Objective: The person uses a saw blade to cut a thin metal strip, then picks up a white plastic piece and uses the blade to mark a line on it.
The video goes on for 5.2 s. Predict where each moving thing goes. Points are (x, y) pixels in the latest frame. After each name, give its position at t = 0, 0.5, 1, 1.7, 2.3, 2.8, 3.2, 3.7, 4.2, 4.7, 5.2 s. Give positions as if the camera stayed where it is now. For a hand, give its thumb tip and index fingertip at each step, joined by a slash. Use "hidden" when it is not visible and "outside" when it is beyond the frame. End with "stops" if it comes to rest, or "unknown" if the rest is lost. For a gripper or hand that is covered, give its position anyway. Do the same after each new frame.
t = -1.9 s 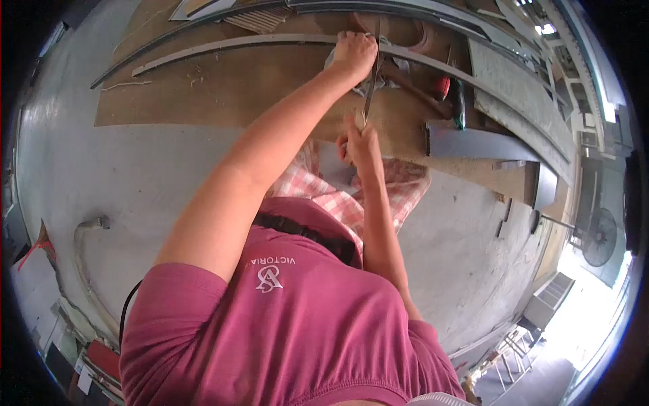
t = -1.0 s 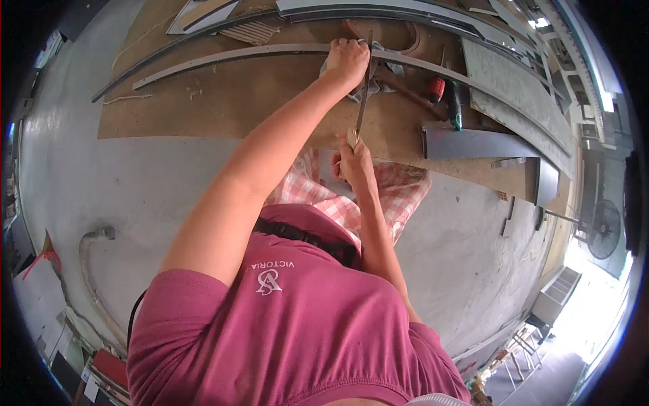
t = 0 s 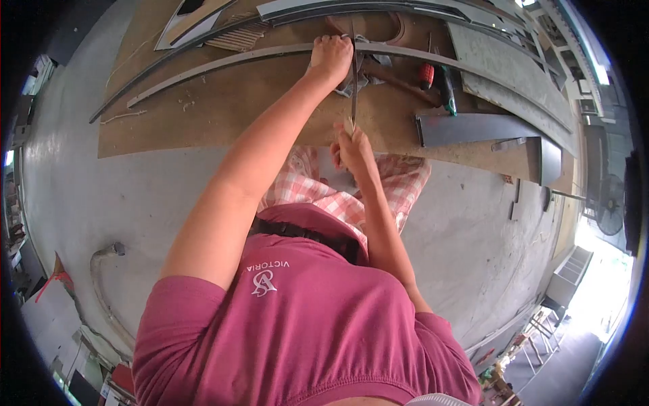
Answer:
hacksaw blade with wrapped handle: (354, 83) (355, 91) (355, 83) (355, 84) (357, 86) (356, 86) (356, 88) (419, 103) (409, 182) (431, 169) (441, 168)
long thin grey strip: (335, 46) (334, 46) (335, 46) (335, 46) (335, 45) (333, 45) (333, 45) (335, 44) (339, 45) (341, 45) (363, 48)
left hand: (342, 45)/(341, 43) (344, 52)/(341, 49) (341, 49)/(340, 46) (341, 47)/(340, 46) (343, 50)/(341, 48) (339, 49)/(336, 45) (339, 47)/(338, 48) (338, 51)/(335, 42) (357, 70)/(352, 39) (352, 76)/(350, 45) (394, 87)/(398, 60)
right hand: (341, 125)/(338, 136) (339, 131)/(336, 131) (341, 118)/(341, 129) (344, 120)/(342, 129) (346, 120)/(342, 128) (344, 122)/(341, 132) (344, 124)/(340, 137) (393, 154)/(388, 143) (393, 216)/(401, 204) (411, 215)/(418, 203) (422, 217)/(429, 205)

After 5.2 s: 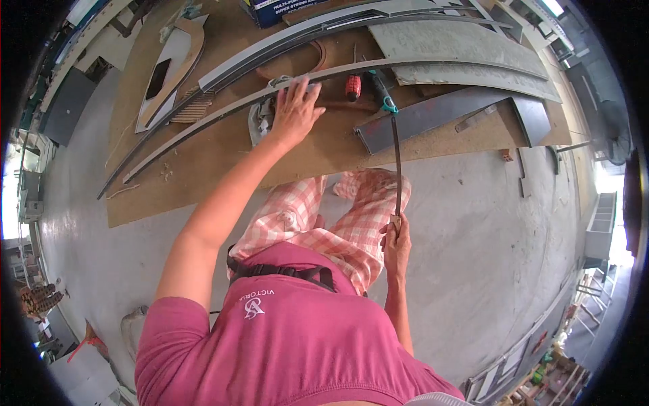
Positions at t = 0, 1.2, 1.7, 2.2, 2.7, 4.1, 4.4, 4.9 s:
hacksaw blade with wrapped handle: (398, 171) (453, 63) (437, 66) (407, 81) (375, 105) (353, 108) (343, 97) (335, 91)
long thin grey strip: (280, 87) (291, 85) (294, 82) (291, 84) (279, 90) (275, 85) (280, 84) (281, 84)
left hand: (321, 110)/(315, 85) (365, 67)/(356, 65) (359, 68)/(352, 64) (291, 88)/(288, 78) (228, 114)/(226, 104) (318, 78)/(313, 59) (321, 78)/(321, 65) (323, 77)/(319, 65)
right hand: (392, 226)/(398, 212) (458, 98)/(462, 81) (448, 108)/(449, 87) (419, 134)/(422, 110) (387, 165)/(390, 141) (364, 172)/(367, 143) (356, 146)/(355, 118) (347, 138)/(347, 111)

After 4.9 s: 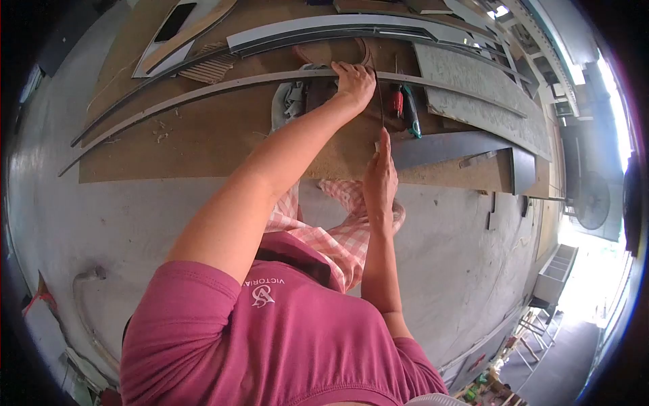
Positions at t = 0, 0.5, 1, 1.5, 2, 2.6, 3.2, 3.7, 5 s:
hacksaw blade with wrapped handle: (381, 106) (380, 106) (379, 94) (381, 91) (384, 81) (384, 85) (387, 95) (387, 85) (388, 85)
right hand: (378, 155)/(388, 129) (375, 158)/(385, 132) (375, 146)/(385, 117) (377, 152)/(385, 116) (378, 143)/(387, 107) (378, 148)/(387, 113) (382, 158)/(390, 123) (383, 149)/(391, 115) (384, 149)/(393, 114)

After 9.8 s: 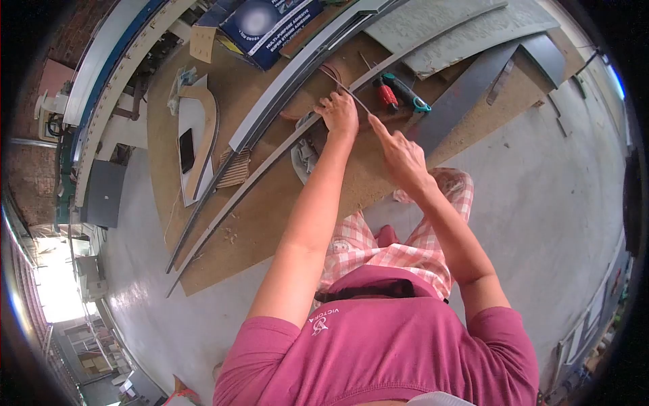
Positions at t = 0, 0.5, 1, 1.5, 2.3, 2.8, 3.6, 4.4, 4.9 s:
right hand: (391, 149)/(374, 115) (399, 162)/(384, 126) (389, 145)/(372, 114) (397, 155)/(381, 123) (395, 152)/(379, 119) (392, 146)/(375, 114) (396, 151)/(377, 119) (399, 157)/(382, 123) (394, 149)/(377, 116)

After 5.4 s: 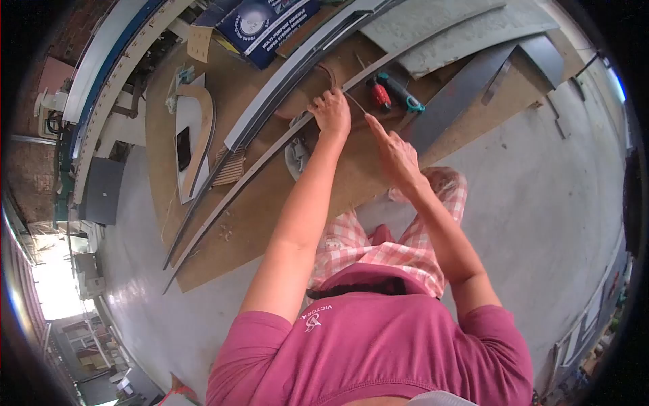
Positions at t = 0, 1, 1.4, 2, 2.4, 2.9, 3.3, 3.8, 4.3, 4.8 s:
hacksaw blade with wrapped handle: (350, 97) (413, 120) (400, 115) (390, 107) (388, 106) (367, 96) (366, 99) (369, 103) (367, 97) (353, 110)
long thin grey strip: (305, 119) (317, 110) (314, 111) (310, 115) (314, 114) (316, 114) (315, 113) (316, 112) (316, 113) (304, 127)
left hand: (338, 98)/(332, 94) (280, 150)/(275, 139) (239, 189)/(234, 178) (319, 123)/(302, 98) (354, 90)/(348, 88) (351, 94)/(345, 85) (350, 89)/(348, 88) (349, 90)/(346, 90) (351, 90)/(349, 90) (335, 107)/(332, 104)
right hand: (387, 149)/(371, 115) (438, 189)/(437, 160) (431, 188)/(431, 158) (420, 175)/(419, 148) (420, 162)/(410, 133) (402, 151)/(389, 122) (398, 147)/(388, 120) (406, 158)/(391, 126) (400, 154)/(388, 120) (391, 170)/(376, 135)

